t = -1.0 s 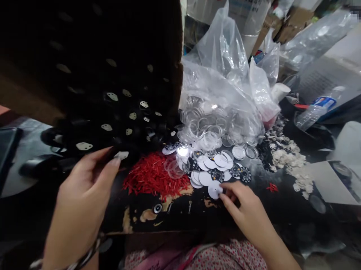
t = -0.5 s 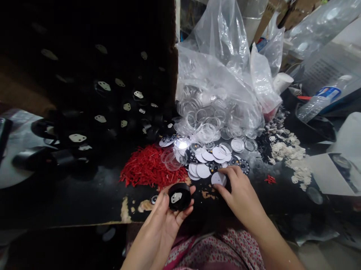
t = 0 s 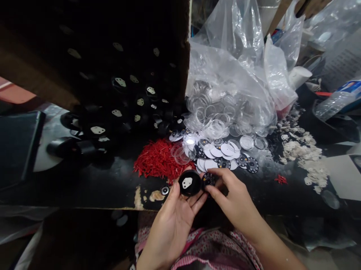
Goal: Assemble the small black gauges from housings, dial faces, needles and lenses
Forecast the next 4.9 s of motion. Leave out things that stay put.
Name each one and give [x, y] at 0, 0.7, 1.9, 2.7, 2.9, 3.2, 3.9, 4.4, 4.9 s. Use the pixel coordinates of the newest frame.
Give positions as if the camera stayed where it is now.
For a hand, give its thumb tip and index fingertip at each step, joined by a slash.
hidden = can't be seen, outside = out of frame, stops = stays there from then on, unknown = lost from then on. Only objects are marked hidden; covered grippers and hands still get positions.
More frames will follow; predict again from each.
round black gauge housing: [190, 183] [201, 189] hidden [173, 183] [171, 185] [186, 182] [187, 194] [189, 187] [190, 183]
black dial face with white back: [209, 180] [206, 187] hidden [174, 183] [172, 185] [186, 181] [188, 185] [190, 187] [192, 184]
left hand: [177, 178]/[190, 170] [202, 195]/[203, 179] unknown
right hand: [211, 185]/[208, 175] [209, 186]/[211, 181] [264, 182]/[261, 183] [192, 178]/[194, 180] [195, 180]/[197, 185] [195, 186]/[194, 192] [197, 196]/[201, 208] [195, 187]/[193, 192] [220, 131]/[216, 123]

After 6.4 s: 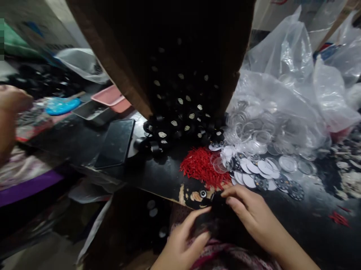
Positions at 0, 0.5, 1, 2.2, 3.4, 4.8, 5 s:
round black gauge housing: hidden [152, 153] [190, 180] [217, 193] [226, 195] [210, 191] [209, 190]
black dial face with white back: hidden hidden hidden hidden [229, 195] [211, 191] [210, 191]
left hand: [201, 226]/[204, 208] [162, 154]/[152, 144] [187, 190]/[187, 175] [208, 185]/[218, 182] [223, 198]/[224, 183] [209, 189]/[211, 182] [207, 188]/[209, 178]
right hand: [229, 192]/[226, 198] [224, 202]/[218, 204] [210, 202]/[210, 194] [264, 169]/[264, 160] [235, 188]/[238, 190] [229, 190]/[230, 192] [231, 194]/[232, 198]

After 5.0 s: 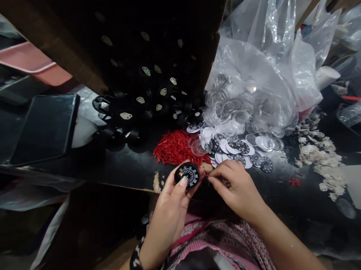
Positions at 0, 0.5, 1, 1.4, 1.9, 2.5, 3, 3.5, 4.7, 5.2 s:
round black gauge housing: [187, 175] [179, 171] [188, 171] [203, 176] [202, 184] [204, 179] [203, 172] [205, 175] hidden hidden
round black gauge housing: [133, 137] [133, 137] [133, 137] [133, 137] [133, 137] [133, 137] [133, 137] [133, 137] [133, 137] [184, 175]
black dial face with white back: [188, 176] [180, 171] [188, 171] [204, 176] [204, 178] [205, 180] [205, 173] [206, 175] hidden hidden
clear round lens: hidden hidden hidden hidden hidden hidden [230, 150] [206, 174] hidden hidden
left hand: [184, 174]/[187, 163] [180, 173]/[185, 163] [190, 176]/[187, 162] [205, 181]/[204, 170] [201, 192]/[203, 176] [205, 184]/[206, 166] [199, 177]/[200, 164] [198, 171]/[206, 164] [132, 164]/[121, 144] [172, 180]/[178, 166]
right hand: [210, 177]/[211, 181] [215, 176]/[214, 181] [213, 182]/[211, 185] [213, 182]/[211, 186] [212, 188]/[214, 200] [212, 182]/[208, 183] [226, 153]/[221, 150] [220, 171]/[208, 161] [187, 190]/[186, 201] [185, 185]/[180, 169]

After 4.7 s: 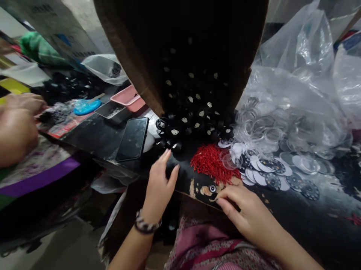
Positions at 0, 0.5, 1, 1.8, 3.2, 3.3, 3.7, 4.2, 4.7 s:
round black gauge housing: [177, 149] [215, 185] [223, 194] [223, 184] [214, 192] [217, 189] [220, 185] [225, 190] [231, 185]
black dial face with white back: hidden hidden [270, 164] [242, 187] [216, 192] [219, 188] [222, 185] [228, 190] [234, 185]
left hand: [177, 169]/[171, 153] [207, 187]/[211, 175] [224, 191]/[224, 180] [215, 177]/[225, 170] [216, 191]/[215, 185] [218, 188]/[218, 182] [222, 184]/[224, 177] [226, 190]/[222, 177] [237, 191]/[236, 181]
right hand: [221, 198]/[220, 208] [219, 193]/[215, 178] [263, 162]/[269, 156] [244, 187]/[241, 176] [239, 176]/[242, 179] [238, 176]/[242, 180] [237, 186]/[239, 187] [242, 191]/[241, 193] [243, 193]/[240, 196]

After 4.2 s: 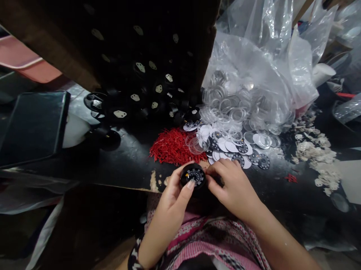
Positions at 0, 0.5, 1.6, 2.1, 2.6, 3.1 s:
round black gauge housing: [192, 176] [198, 171] [202, 177] [208, 203] [203, 181] [205, 187]
black dial face with white back: [193, 177] [200, 172] [203, 176] [210, 205] [203, 181] hidden
small red needle: [201, 174] [202, 176] [203, 175] [210, 206] [203, 181] hidden
clear round lens: hidden hidden hidden [238, 138] [205, 179] hidden
left hand: [191, 178]/[188, 164] [203, 177]/[202, 166] [196, 177]/[198, 167] [203, 205]/[208, 187] [197, 178]/[205, 169] [214, 194]/[214, 175]
right hand: [209, 175]/[208, 177] [209, 178]/[206, 182] [208, 177]/[206, 183] [233, 140]/[235, 133] [215, 181]/[204, 169] [212, 169]/[211, 187]

